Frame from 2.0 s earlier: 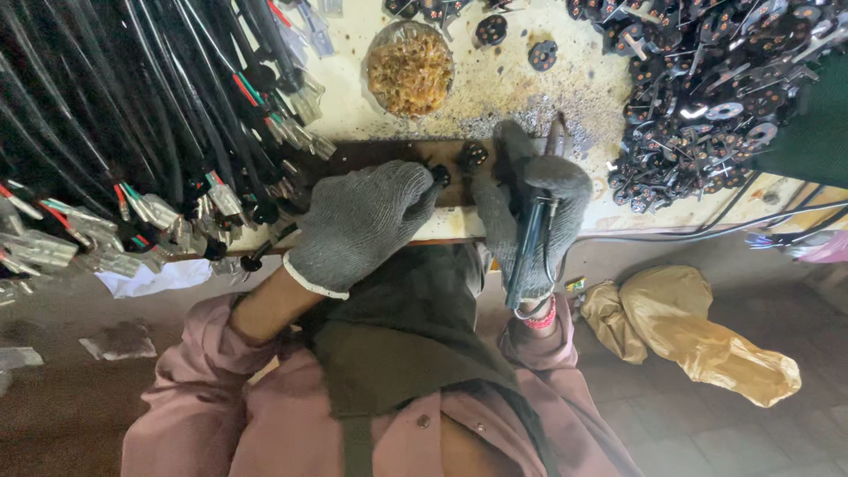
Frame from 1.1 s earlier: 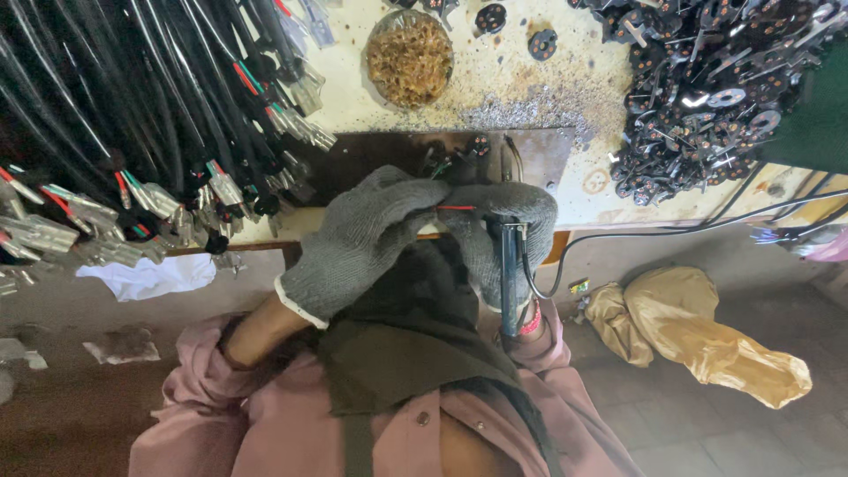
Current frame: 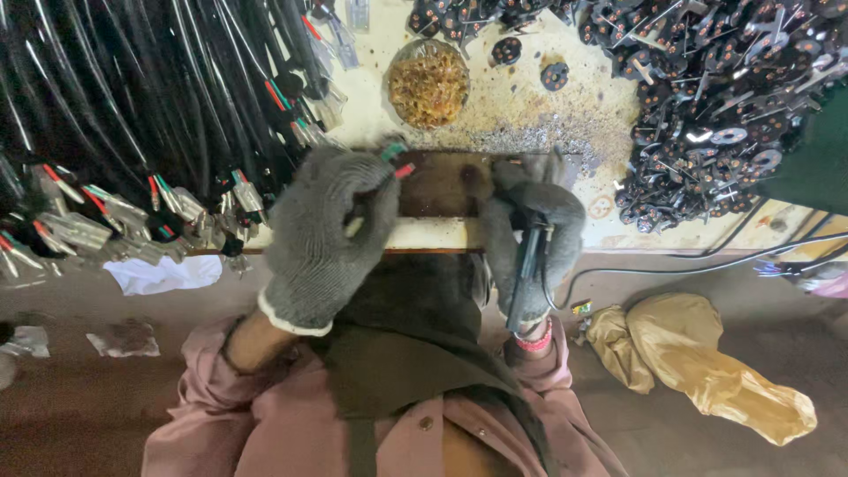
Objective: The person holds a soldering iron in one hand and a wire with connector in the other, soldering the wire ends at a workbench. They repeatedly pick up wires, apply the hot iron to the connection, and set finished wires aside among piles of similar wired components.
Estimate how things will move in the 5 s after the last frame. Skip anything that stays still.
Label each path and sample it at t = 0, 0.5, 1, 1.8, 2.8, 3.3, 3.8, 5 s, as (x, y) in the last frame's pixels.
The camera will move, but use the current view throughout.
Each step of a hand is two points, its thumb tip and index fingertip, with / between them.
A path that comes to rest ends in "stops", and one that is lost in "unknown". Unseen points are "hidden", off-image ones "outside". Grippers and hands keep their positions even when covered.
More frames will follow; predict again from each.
soldering iron: (534, 241) (503, 248) (495, 249) (521, 266) (496, 277) (497, 275) (501, 278) (536, 237)
black cable with round connector: (368, 186) (415, 192) (439, 199) (443, 191) (444, 194) (446, 192) (446, 194) (418, 190)
left hand: (402, 173)/(390, 164) (427, 216)/(423, 204) (431, 210)/(435, 192) (433, 206)/(430, 190) (444, 206)/(435, 198) (446, 205)/(435, 195) (442, 207)/(439, 193) (418, 207)/(413, 190)
right hand: (484, 208)/(520, 201) (464, 224)/(482, 213) (462, 210)/(477, 191) (468, 242)/(476, 216) (465, 247)/(469, 245) (472, 251)/(475, 249) (469, 228)/(467, 232) (526, 174)/(558, 165)

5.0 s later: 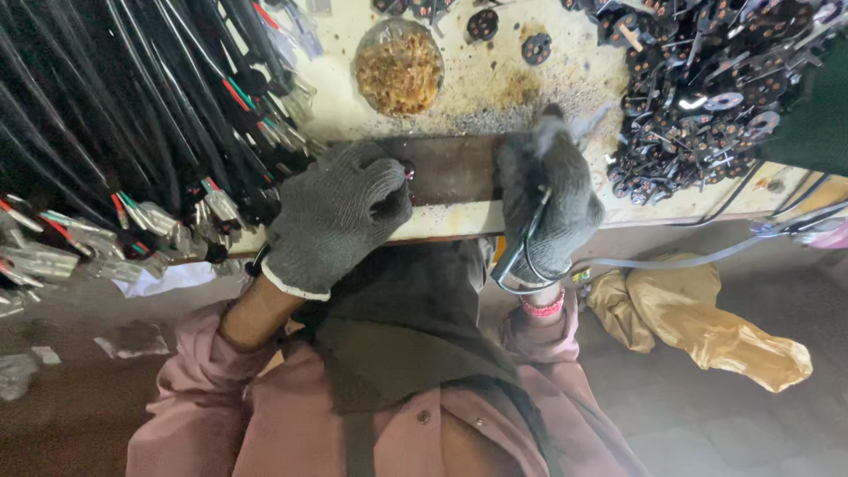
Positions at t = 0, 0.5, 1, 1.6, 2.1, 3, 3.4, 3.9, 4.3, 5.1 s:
soldering iron: (527, 219) (543, 220) (504, 237) (478, 235) (535, 277) (539, 235) (588, 251) (498, 249) (504, 251) (525, 239)
black cable with round connector: (403, 179) (404, 176) (404, 176) (281, 249) hidden hidden hidden hidden hidden hidden
black cable with colored leads: hidden hidden hidden hidden hidden hidden (454, 245) (403, 213) (411, 213) (421, 222)
left hand: (405, 196)/(397, 180) (402, 185)/(393, 179) (405, 192)/(396, 181) (406, 206)/(405, 174) (619, 246)/(639, 189) (43, 74)/outside (429, 273)/(432, 247) (408, 228)/(407, 206) (405, 211)/(410, 196) (428, 233)/(428, 225)
right hand: (514, 154)/(547, 142) (510, 154)/(533, 142) (475, 210)/(494, 196) (438, 205)/(443, 182) (520, 204)/(509, 203) (527, 196)/(525, 183) (523, 207)/(529, 197) (468, 216)/(490, 205) (441, 223)/(460, 212) (457, 227)/(467, 213)

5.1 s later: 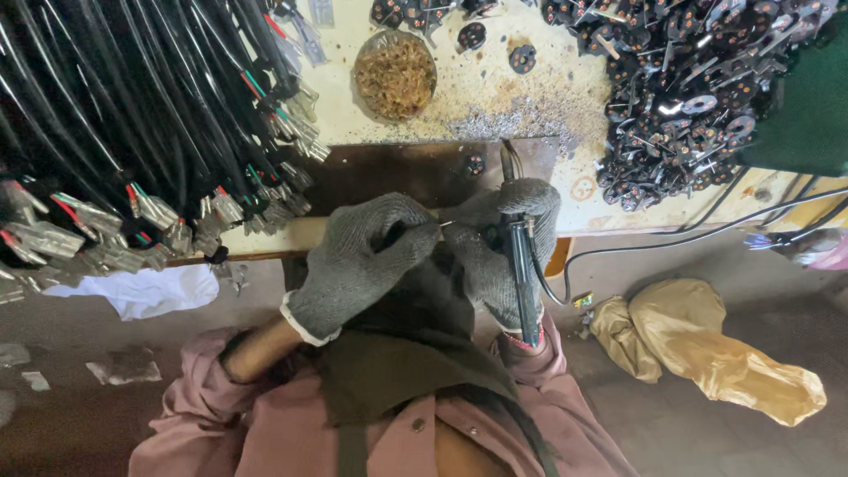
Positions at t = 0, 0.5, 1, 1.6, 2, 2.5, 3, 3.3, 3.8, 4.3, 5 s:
soldering iron: (519, 245) (545, 246) (477, 232) (491, 263) (482, 271) (485, 268) (483, 271) (550, 255) (563, 312) (516, 234) (484, 236)
black cable with colored leads: (417, 228) (363, 166) (401, 187) (412, 198) (285, 244) (285, 244) (284, 241) (285, 241) (285, 244) (287, 240) (422, 194)
round black connector disc: (474, 164) (474, 164) (434, 170) (433, 175) (433, 175) (433, 175) (433, 175) (433, 175) (433, 175) (433, 175) (440, 180)
left hand: (424, 237)/(424, 230) (386, 148)/(375, 146) (407, 195)/(398, 184) (417, 198)/(410, 189) (423, 205)/(423, 182) (419, 204)/(416, 187) (420, 202)/(411, 191) (418, 194)/(412, 188) (427, 201)/(416, 198) (427, 199)/(418, 183) (426, 207)/(421, 187)
right hand: (453, 235)/(462, 221) (475, 201)/(509, 190) (442, 189)/(461, 180) (462, 244)/(470, 228) (459, 243)/(466, 232) (461, 247)/(466, 241) (463, 249)/(466, 249) (512, 223)/(506, 228) (504, 250)/(497, 264) (481, 201)/(518, 186) (440, 201)/(458, 179)

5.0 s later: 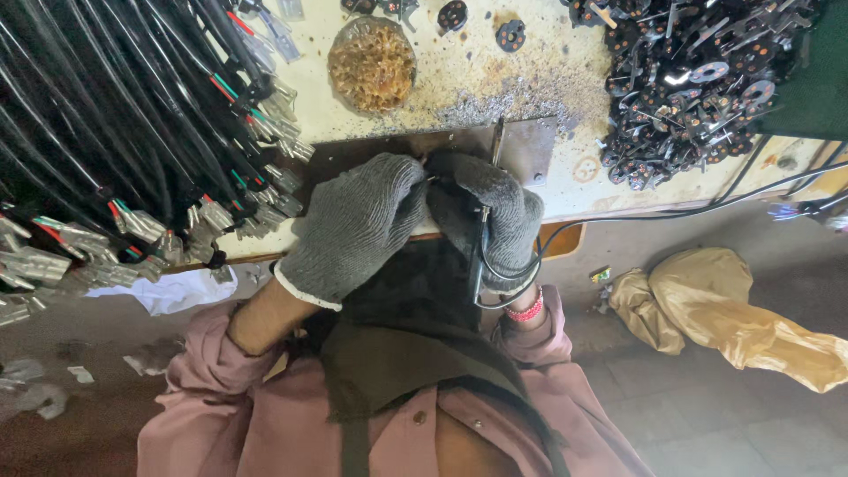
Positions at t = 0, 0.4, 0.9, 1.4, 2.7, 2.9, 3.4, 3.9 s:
soldering iron: (482, 225) (484, 223) (485, 225) (488, 227) (521, 240) (519, 238) (505, 230) (496, 260)
black cable with colored leads: (417, 186) (414, 185) (415, 191) (415, 187) (420, 222) (416, 217) (412, 192) (414, 192)
left hand: (423, 199)/(416, 178) (424, 190)/(412, 181) (424, 192)/(414, 184) (421, 191)/(414, 175) (434, 227)/(430, 221) (433, 221)/(428, 214) (421, 194)/(415, 178) (421, 189)/(412, 185)
right hand: (436, 192)/(453, 168) (431, 199)/(453, 174) (434, 196)/(458, 172) (437, 198)/(448, 168) (450, 226)/(469, 207) (454, 216)/(476, 201) (454, 237)/(491, 197) (470, 238)/(472, 222)

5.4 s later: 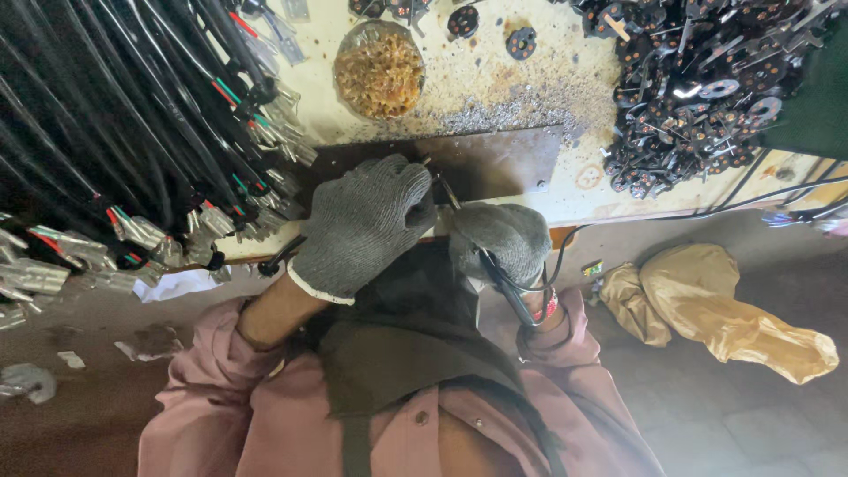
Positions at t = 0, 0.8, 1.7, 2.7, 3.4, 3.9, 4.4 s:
soldering iron: (489, 262) (606, 275) (460, 218) (508, 235) (503, 258) (520, 237) (530, 230)
black cable with colored leads: (288, 248) (281, 247) (288, 243) (401, 199) (402, 195) (401, 206) (252, 25)
round black connector disc: (432, 174) (432, 174) hidden (426, 152) (420, 167) (413, 161) hidden
left hand: (424, 205)/(414, 195) (421, 195)/(416, 189) (437, 217)/(423, 177) (426, 216)/(400, 177) (411, 221)/(416, 213) (418, 218)/(417, 214) (332, 64)/(325, 67)
right hand: (460, 233)/(462, 220) (562, 244)/(596, 232) (444, 182)/(445, 172) (447, 207)/(461, 192) (449, 227)/(453, 209) (453, 211)/(468, 202) (470, 186)/(485, 176)

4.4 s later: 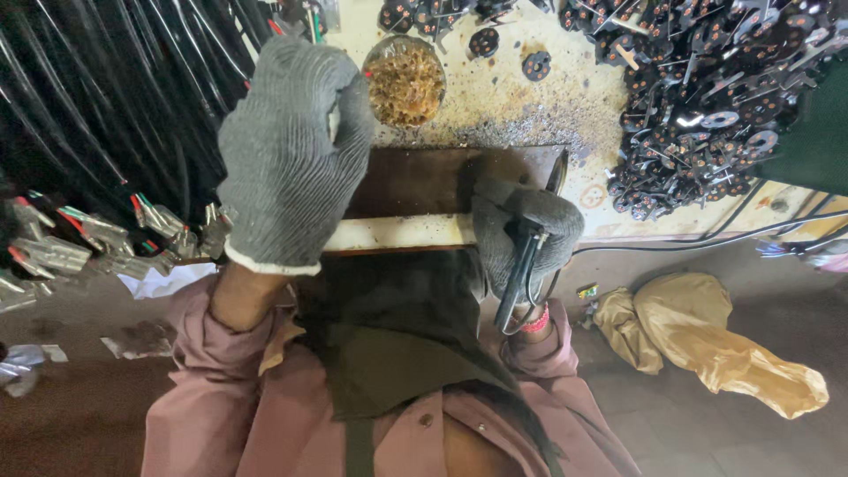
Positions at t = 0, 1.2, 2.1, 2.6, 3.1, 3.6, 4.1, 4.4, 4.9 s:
soldering iron: (533, 245) (485, 243) (516, 228) (486, 270) (491, 267) (490, 267) (502, 263) (487, 265) (486, 269)
black cable with colored leads: (289, 32) (431, 195) (433, 191) (436, 183) (437, 189) (300, 242) stops
left hand: (359, 73)/(354, 75) (424, 198)/(420, 185) (430, 196)/(424, 178) (431, 195)/(425, 179) (433, 197)/(426, 183) (434, 196)/(421, 185) (434, 211)/(424, 190) (429, 200)/(421, 186) (430, 203)/(420, 190)
right hand: (477, 198)/(492, 190) (447, 202)/(467, 191) (455, 219)/(483, 195) (462, 239)/(466, 233) (465, 242)/(466, 236) (466, 242)/(463, 238) (448, 211)/(441, 203) (448, 218)/(447, 205) (460, 246)/(467, 227)

